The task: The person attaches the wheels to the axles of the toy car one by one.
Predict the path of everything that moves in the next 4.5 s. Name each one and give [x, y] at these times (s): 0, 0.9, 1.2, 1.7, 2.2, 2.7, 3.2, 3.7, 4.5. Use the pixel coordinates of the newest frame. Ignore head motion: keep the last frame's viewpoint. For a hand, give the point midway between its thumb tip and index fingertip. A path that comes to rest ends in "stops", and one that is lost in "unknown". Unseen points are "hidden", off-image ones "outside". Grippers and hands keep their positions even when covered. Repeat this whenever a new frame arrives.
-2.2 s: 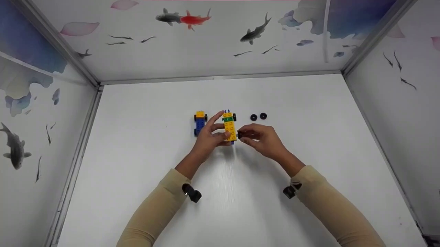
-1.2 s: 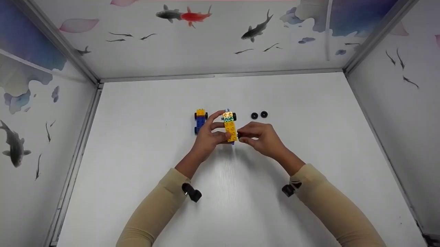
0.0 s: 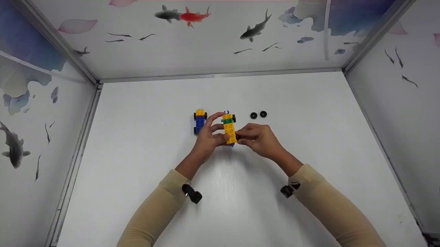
small black toy wheel: [237, 137] [236, 135] [239, 137] [240, 139] [239, 141] [237, 142] [225, 138] [223, 133] [222, 124]
left hand: [231, 124] [229, 121] [231, 122] [233, 125] [233, 126] [233, 126] [224, 123] [222, 118] [230, 119]
right hand: [238, 139] [241, 121] [237, 113] [235, 115] [235, 120] [239, 119] [246, 125] [240, 138] [232, 144]

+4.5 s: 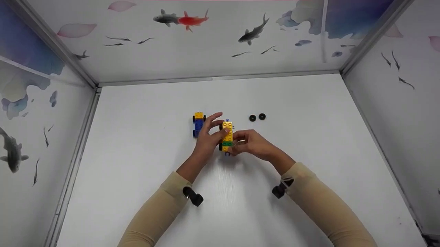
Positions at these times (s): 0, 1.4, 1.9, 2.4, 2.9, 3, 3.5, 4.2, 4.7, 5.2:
small black toy wheel: [262, 117] [262, 117] [262, 117] [262, 117] [261, 116] [261, 116] [264, 122] [257, 120] [242, 124] [234, 128]
left hand: [229, 122] [233, 137] [227, 133] [226, 133] [227, 134] [226, 134] [227, 135] [228, 135] stops
right hand: [231, 147] [231, 145] [236, 139] [258, 126] [266, 121] [266, 122] [267, 125] [257, 122] [244, 127] [237, 129]

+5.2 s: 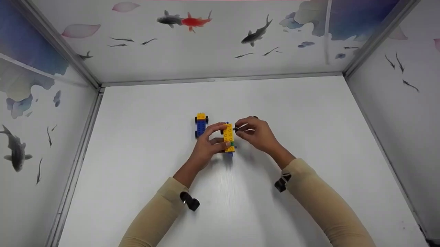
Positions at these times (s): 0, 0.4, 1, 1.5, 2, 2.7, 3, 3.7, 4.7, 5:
right hand: [239, 130] [238, 131] [238, 130] [238, 130] [238, 129] [238, 129] [238, 130] [238, 129] [256, 121] [256, 122]

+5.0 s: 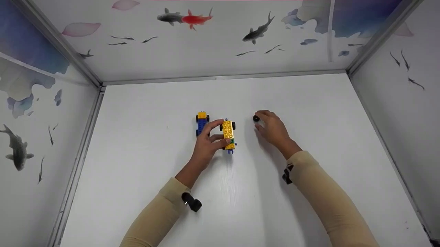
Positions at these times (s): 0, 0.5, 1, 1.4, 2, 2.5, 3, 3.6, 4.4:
small black toy wheel: [256, 118] [256, 120] [258, 123] [255, 122] [250, 124] [246, 130] [240, 137] stops
right hand: [258, 121] [259, 124] [260, 125] [257, 123] [251, 125] [246, 133] [242, 139] stops

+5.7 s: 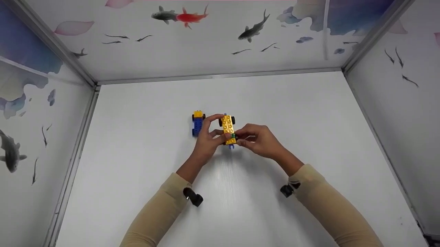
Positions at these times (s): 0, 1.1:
right hand: [238, 139] [232, 129]

